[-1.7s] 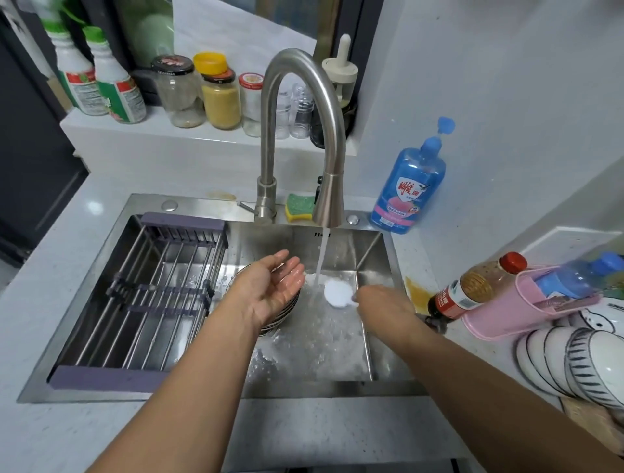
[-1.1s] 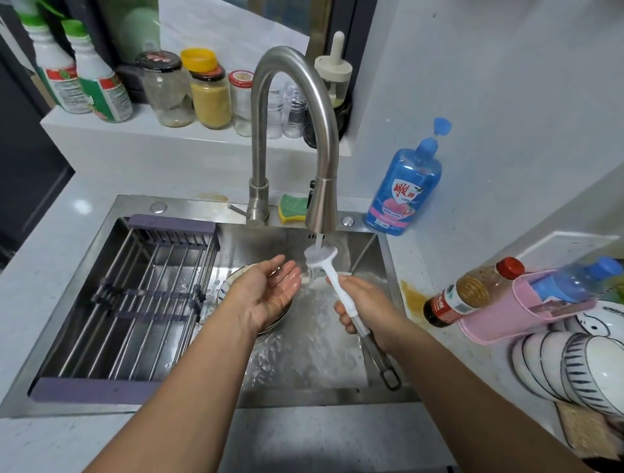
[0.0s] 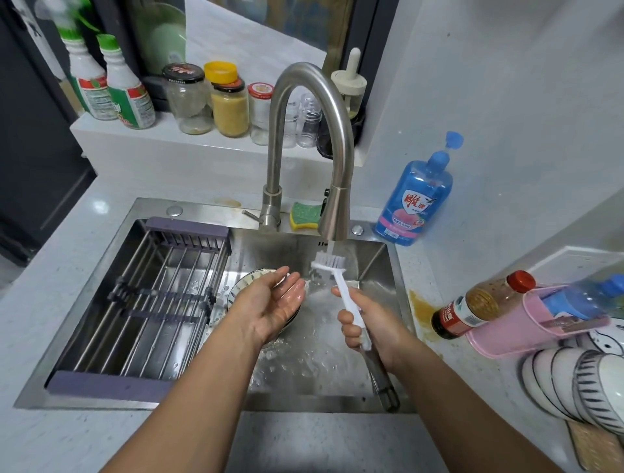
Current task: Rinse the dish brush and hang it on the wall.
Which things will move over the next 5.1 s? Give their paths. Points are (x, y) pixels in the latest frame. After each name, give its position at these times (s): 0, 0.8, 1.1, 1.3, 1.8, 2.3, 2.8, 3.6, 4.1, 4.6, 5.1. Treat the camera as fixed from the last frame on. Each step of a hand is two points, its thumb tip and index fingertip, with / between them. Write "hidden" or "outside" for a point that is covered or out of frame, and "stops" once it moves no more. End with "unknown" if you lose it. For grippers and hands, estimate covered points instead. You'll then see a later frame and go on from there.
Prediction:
white dish brush with gray handle: (355, 318) (364, 296) (360, 316) (357, 319) (318, 274) (314, 266) (336, 266) (329, 269) (319, 262) (342, 267) (332, 276)
left hand: (288, 276)/(294, 272) (281, 273)/(288, 269) (279, 273)/(286, 268) (282, 273)/(289, 270) (302, 253)/(309, 267) (287, 256)/(291, 248) (328, 272)/(333, 250) (324, 263)/(324, 254) (292, 228)/(284, 234) (317, 250)/(324, 244) (330, 269)/(330, 256)
right hand: (345, 291)/(331, 292) (353, 294)/(349, 273) (359, 315)/(346, 300) (353, 324)/(345, 312) (323, 270)/(310, 269) (308, 260)/(306, 265) (330, 265)/(326, 265) (336, 269)/(323, 271) (317, 268)/(317, 250) (343, 277)/(342, 268) (330, 287)/(326, 279)

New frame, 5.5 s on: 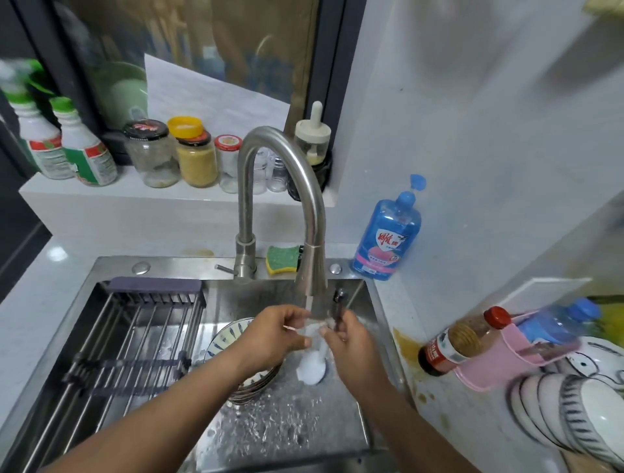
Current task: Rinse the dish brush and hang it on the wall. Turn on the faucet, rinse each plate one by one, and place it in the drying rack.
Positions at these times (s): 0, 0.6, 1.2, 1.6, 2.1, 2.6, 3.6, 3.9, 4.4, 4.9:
white dish brush with gray handle: (328, 336) (342, 322) (395, 209) (408, 126) outside outside outside outside outside outside
left hand: (309, 344)/(310, 317) (304, 350)/(299, 313) (370, 327)/(366, 277) (393, 263)/(376, 219) (469, 162)/(462, 123) outside outside outside (515, 82)/(508, 49) (259, 165)/(270, 136)
right hand: (320, 327)/(326, 320) (342, 307)/(348, 298) (400, 176)/(406, 170) (455, 151)/(416, 138) outside outside outside outside outside (369, 139)/(353, 111)

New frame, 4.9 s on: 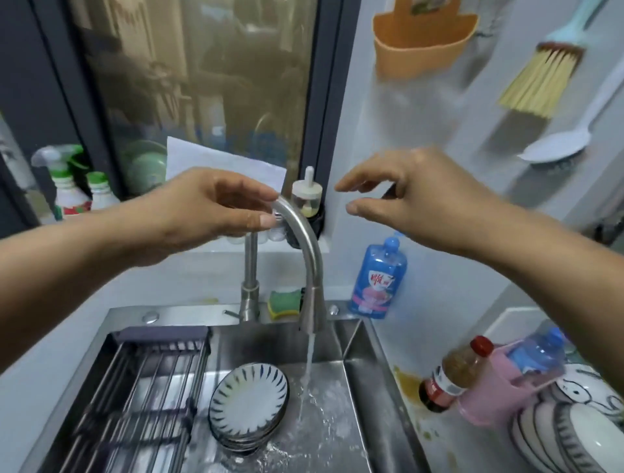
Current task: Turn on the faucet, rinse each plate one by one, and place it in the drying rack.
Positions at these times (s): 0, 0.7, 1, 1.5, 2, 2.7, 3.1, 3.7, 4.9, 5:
small white plate with blue rim strokes: (249, 399) (249, 399) (248, 396) (247, 396) (246, 402) (279, 391) (301, 381) (306, 382) (305, 380) (299, 370)
left hand: (273, 229)/(278, 206) (237, 365)/(240, 361) (230, 403)/(235, 403) (229, 423)/(232, 429) (237, 424)/(242, 429) (248, 367)/(258, 376) (262, 361)/(281, 376) (267, 353)/(290, 369) (303, 390)/(296, 362) (292, 381)/(282, 356)
right hand: (350, 206)/(337, 188) (265, 365)/(259, 362) (272, 401)/(281, 403) (281, 407)/(275, 407) (272, 411)/(268, 411) (314, 372)/(312, 380) (269, 413)/(258, 388) (275, 431)/(266, 393) (295, 328)/(303, 335) (319, 326)/(318, 336)

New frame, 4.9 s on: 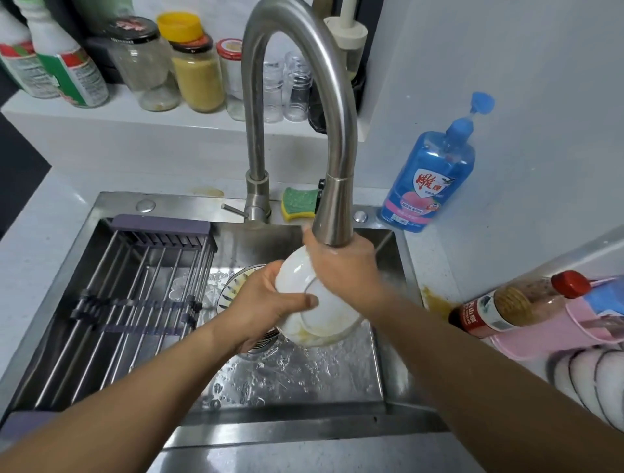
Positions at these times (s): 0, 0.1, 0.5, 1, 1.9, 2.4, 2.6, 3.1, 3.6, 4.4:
small white plate with blue rim strokes: (318, 296) (312, 284) (303, 291) (301, 295) (318, 269) (314, 277) (309, 285) (310, 318) (308, 297) (295, 307)
left hand: (314, 306)/(309, 274) (301, 295)/(292, 264) (285, 271)/(293, 265) (293, 269)/(297, 269) (327, 275)/(320, 244) (278, 257)/(299, 261) (312, 296)/(310, 281) (313, 327)/(320, 297) (285, 306)/(296, 278) (271, 324)/(281, 307)
right hand: (310, 234)/(320, 242) (341, 234)/(340, 245) (348, 247)/(338, 260) (305, 239)/(301, 232) (328, 244)/(329, 256) (341, 248)/(333, 258) (337, 256)/(329, 273) (292, 261)/(289, 258) (325, 245)/(327, 258) (326, 273)/(328, 294)

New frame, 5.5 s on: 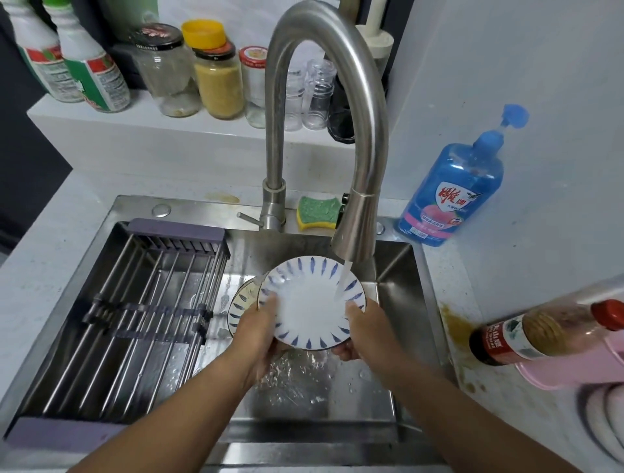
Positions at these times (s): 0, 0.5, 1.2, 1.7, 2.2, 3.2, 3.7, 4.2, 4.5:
small white plate with blue rim strokes: (311, 302) (307, 323) (307, 322) (305, 320) (308, 311) (348, 295) (286, 310) (238, 277) (158, 255)
left hand: (276, 299)/(287, 305) (284, 321)/(282, 311) (278, 284)/(289, 290) (268, 281)/(287, 289) (269, 283)/(288, 308) (329, 313)/(326, 286) (282, 296)/(283, 274) (227, 268)/(227, 238) (137, 237)/(128, 195)
right hand: (352, 306)/(340, 309) (334, 300)/(328, 310) (334, 288)/(339, 277) (323, 344)/(313, 317) (313, 352)/(303, 327) (388, 269)/(362, 278) (312, 312)/(302, 318) (266, 279)/(257, 286) (193, 240)/(190, 261)

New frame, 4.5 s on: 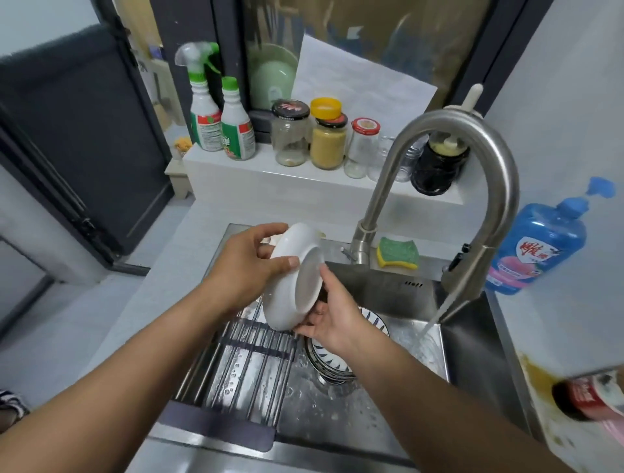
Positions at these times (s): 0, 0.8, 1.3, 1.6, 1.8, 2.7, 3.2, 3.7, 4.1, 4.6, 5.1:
small white plate with blue rim strokes: (293, 277) (234, 284) (228, 287) (224, 285) (231, 283) (228, 288) (220, 289) (215, 282) (216, 288) stops
left hand: (296, 262)/(289, 230) (231, 263)/(224, 240) (221, 262)/(216, 244) (217, 262)/(214, 240) (224, 270)/(231, 247) (225, 269)/(217, 261) (211, 272)/(201, 249) (235, 289)/(223, 249) (303, 306)/(301, 277) (339, 365)/(319, 368) (342, 365)/(347, 369)
right hand: (315, 267)/(303, 284) (244, 261)/(237, 285) (238, 264)/(240, 274) (230, 264)/(231, 270) (235, 261)/(233, 266) (283, 282)/(294, 265) (272, 283)/(280, 263) (276, 285)/(284, 260) (336, 303)/(338, 292) (380, 345)/(393, 345) (383, 349)/(390, 350)

